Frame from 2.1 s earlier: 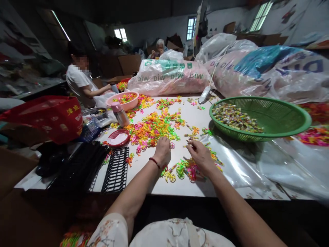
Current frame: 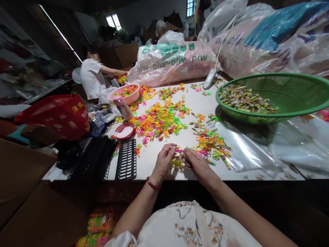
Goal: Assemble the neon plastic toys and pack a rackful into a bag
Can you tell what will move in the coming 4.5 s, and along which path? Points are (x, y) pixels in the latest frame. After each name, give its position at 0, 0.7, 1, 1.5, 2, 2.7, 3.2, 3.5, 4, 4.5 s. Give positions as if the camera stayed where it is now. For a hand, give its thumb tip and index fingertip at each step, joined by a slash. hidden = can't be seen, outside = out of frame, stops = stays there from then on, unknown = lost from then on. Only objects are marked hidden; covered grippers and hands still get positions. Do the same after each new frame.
yellow plastic toy piece: (177, 158) (177, 155) (176, 155) (178, 154) (178, 154) (189, 147) hidden hidden hidden hidden
small patterned stick: (184, 153) (178, 163) (183, 158) (184, 157) (187, 161) (199, 154) hidden hidden hidden hidden
small patterned stick: hidden hidden hidden hidden hidden hidden (197, 131) (194, 130) (187, 140) (191, 157)
left hand: (176, 149)/(179, 149) (174, 152)/(175, 157) (172, 151)/(173, 156) (176, 153)/(175, 158) (175, 154)/(175, 158) (169, 145)/(170, 150) (165, 140)/(164, 141) (165, 144)/(163, 146) (144, 143)/(144, 143) (144, 140)/(144, 139)
right hand: (184, 149)/(181, 155) (175, 165)/(173, 167) (182, 156)/(180, 158) (182, 158)/(180, 159) (181, 161)/(182, 158) (197, 153)/(195, 150) (199, 131)/(200, 133) (194, 133)/(196, 131) (187, 142)/(184, 137) (191, 161)/(187, 157)

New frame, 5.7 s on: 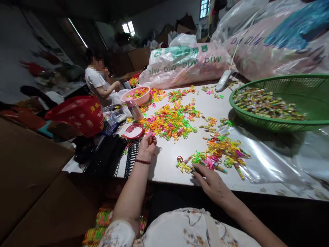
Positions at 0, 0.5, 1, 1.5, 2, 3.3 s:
pink plastic toy piece: (152, 140) (189, 162) (183, 159) (187, 164) stops
small patterned stick: (193, 168) (197, 162) (196, 163) (193, 165) (192, 165) (191, 170)
left hand: (153, 133)/(152, 134) (189, 158)/(189, 156) (183, 154)/(182, 157) (188, 159)/(187, 158) (186, 162)/(186, 160) (184, 163)/(186, 162)
right hand: (195, 172)/(191, 167) (196, 163)/(196, 164) (194, 167)/(190, 160) (193, 165)/(192, 167) (194, 168)/(193, 167) (192, 173)/(191, 173)

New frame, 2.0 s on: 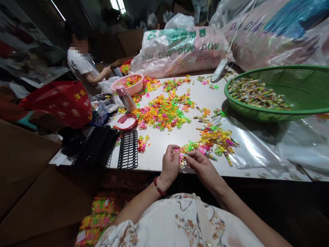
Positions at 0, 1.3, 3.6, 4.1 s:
black plastic rack: (128, 150) (128, 150) (135, 140) (132, 147)
left hand: (179, 151)/(180, 150) (178, 152)/(179, 151) (199, 124)/(201, 123) (181, 111)/(181, 111)

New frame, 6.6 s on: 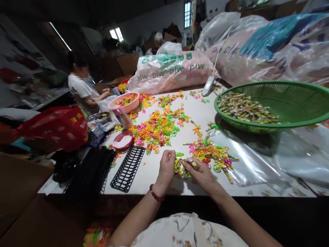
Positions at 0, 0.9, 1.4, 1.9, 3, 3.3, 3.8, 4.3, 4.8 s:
bunch of patterned sticks: (191, 163) (195, 166) (195, 167) (194, 172) (200, 168) (201, 169) (197, 174) (212, 165) (199, 168)
right hand: (184, 163)/(183, 166) (184, 167)/(184, 165) (184, 168)/(183, 164) (184, 171)/(183, 167) (188, 165)/(187, 166) (188, 166)/(187, 168) (186, 172)/(184, 169) (204, 161)/(202, 155) (193, 167)/(193, 169)

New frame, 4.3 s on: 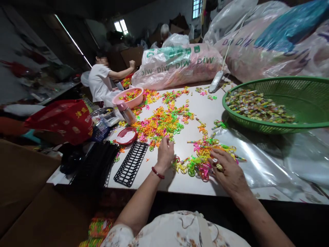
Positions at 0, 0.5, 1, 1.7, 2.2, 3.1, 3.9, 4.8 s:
bunch of patterned sticks: (217, 165) (203, 167) (192, 164) (193, 166) (193, 165) (195, 172) (194, 176) (195, 176)
pink plastic toy piece: hidden hidden (160, 137) (159, 138) (178, 151) (180, 159) stops
green plastic toy piece: hidden hidden hidden (161, 144) (177, 163) (178, 172) (181, 175) (178, 171)
left hand: (173, 142)/(172, 142) (161, 133)/(161, 137) (160, 135)/(159, 137) (162, 136)/(159, 137) (177, 148)/(174, 148) (180, 155)/(178, 156) stops
right hand: (209, 161)/(207, 154) (197, 165)/(197, 168) (186, 163)/(184, 163) (187, 164)/(185, 166) (184, 164)/(185, 167) (185, 171)/(190, 178) (184, 176)/(190, 183) (187, 174)/(183, 171)

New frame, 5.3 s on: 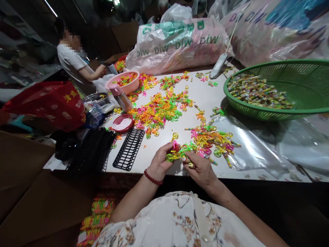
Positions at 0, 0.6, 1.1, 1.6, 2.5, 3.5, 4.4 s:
bunch of patterned sticks: (190, 164) (189, 164) (190, 150) (188, 153) (190, 156) (184, 169) (191, 156)
pink plastic toy piece: (176, 147) (173, 144) (161, 143) (172, 153) (173, 155) (174, 163) hidden
yellow-green toy bicycle: hidden hidden hidden hidden hidden (176, 150) (164, 144)
left hand: (176, 141)/(175, 144) (172, 139)/(169, 142) (160, 137)/(158, 141) (172, 144)/(170, 149) (173, 145)/(171, 151) (174, 152)/(173, 159) (164, 138)/(160, 140)
right hand: (187, 161)/(180, 155) (184, 164)/(181, 164) (186, 148)/(184, 145) (179, 151)/(176, 153) (180, 154)/(180, 159) (178, 165)/(178, 172) (184, 155)/(181, 154)

